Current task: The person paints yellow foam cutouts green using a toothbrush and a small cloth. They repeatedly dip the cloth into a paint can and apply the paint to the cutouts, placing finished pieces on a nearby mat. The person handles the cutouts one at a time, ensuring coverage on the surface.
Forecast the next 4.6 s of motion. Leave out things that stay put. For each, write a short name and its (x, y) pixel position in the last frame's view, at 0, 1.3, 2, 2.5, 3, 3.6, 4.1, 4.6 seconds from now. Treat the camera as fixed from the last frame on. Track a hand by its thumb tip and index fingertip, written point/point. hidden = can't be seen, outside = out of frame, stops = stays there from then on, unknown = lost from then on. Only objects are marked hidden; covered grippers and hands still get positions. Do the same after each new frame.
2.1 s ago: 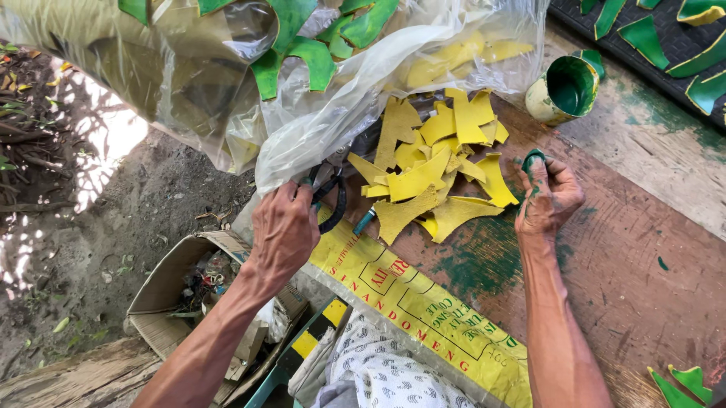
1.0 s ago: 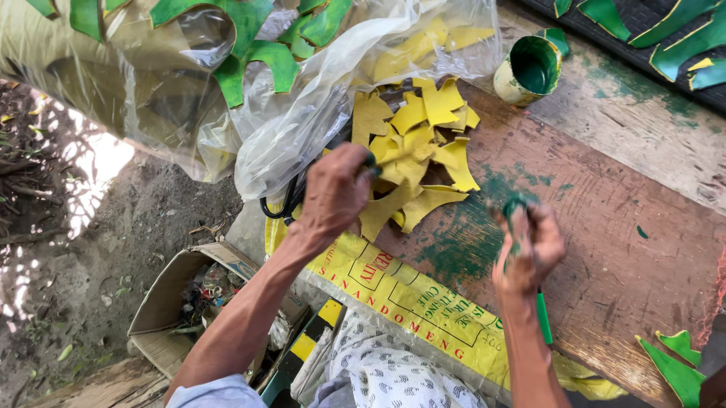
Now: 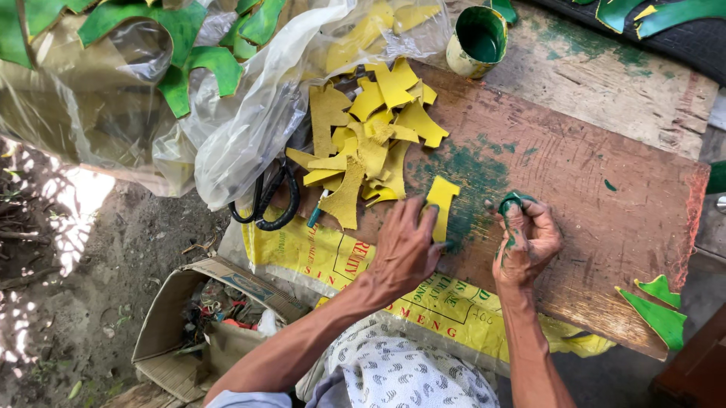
small green paint-soaked cloth: (512, 204) (513, 186) (502, 190) (487, 191) (481, 192) (484, 195) (509, 194) (487, 191)
white and green toothbrush: (318, 211) (318, 211) (318, 211) (318, 211) (319, 211) (322, 211) (425, 218) (437, 206)
bright yellow notched foam cutout: (440, 204) (465, 202) (459, 210) (453, 210) stops
dull yellow curved foam cutout: (344, 196) (344, 196) (344, 196) (344, 196) (330, 163) (388, 194) stops
left hand: (447, 241)/(436, 205) (452, 248)/(457, 234) (436, 276)/(441, 251) (454, 287)/(430, 281) (344, 203)/(348, 187) (311, 212)/(332, 198) (394, 240)/(394, 238) (409, 218)/(423, 216)
right hand: (514, 206)/(517, 203) (515, 187)/(512, 187) (503, 189)/(503, 188) (491, 192)/(491, 188) (487, 193)/(485, 190) (489, 196)/(488, 193) (512, 196)/(511, 189) (489, 192)/(488, 187)

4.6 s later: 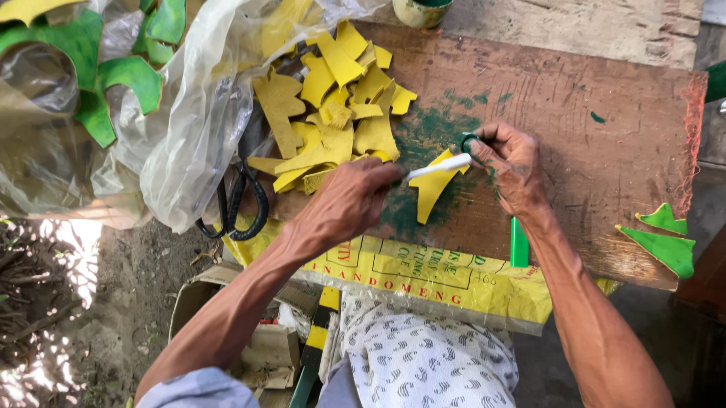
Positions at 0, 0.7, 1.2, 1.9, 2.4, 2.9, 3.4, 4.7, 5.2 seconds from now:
small green paint-soaked cloth: (471, 144) (475, 141) (475, 142) (423, 236) (426, 230) (457, 212) (468, 166) (426, 203) (436, 185)
white and green toothbrush: (422, 171) (401, 201) (405, 232) (423, 161) (431, 171) (402, 205) (347, 165) (322, 181) (322, 181)
left hand: (387, 193)/(402, 188) (373, 215)/(381, 208) (362, 224)/(380, 224) (392, 179)/(400, 170) (393, 195)/(401, 184) (372, 221)/(388, 207) (328, 191)/(333, 178) (422, 233)/(400, 208) (424, 229)/(398, 203)
right hand: (472, 145)/(471, 139) (478, 141)/(478, 135) (478, 140)/(477, 134) (422, 235)/(426, 230) (426, 235)/(428, 229) (460, 215)/(461, 210) (470, 170)/(470, 166) (430, 206)/(434, 195) (432, 191)/(441, 186)

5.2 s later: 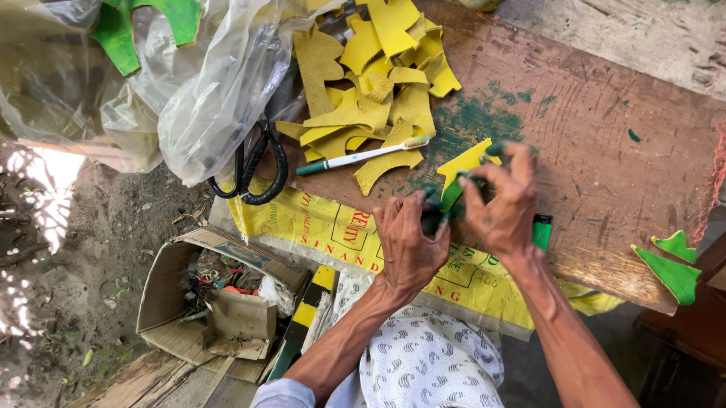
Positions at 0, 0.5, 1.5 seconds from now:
small green paint-soaked cloth: (465, 179) (467, 182) (497, 162)
right hand: (459, 184)/(470, 180) (468, 179)/(477, 174) (496, 162)/(506, 162)

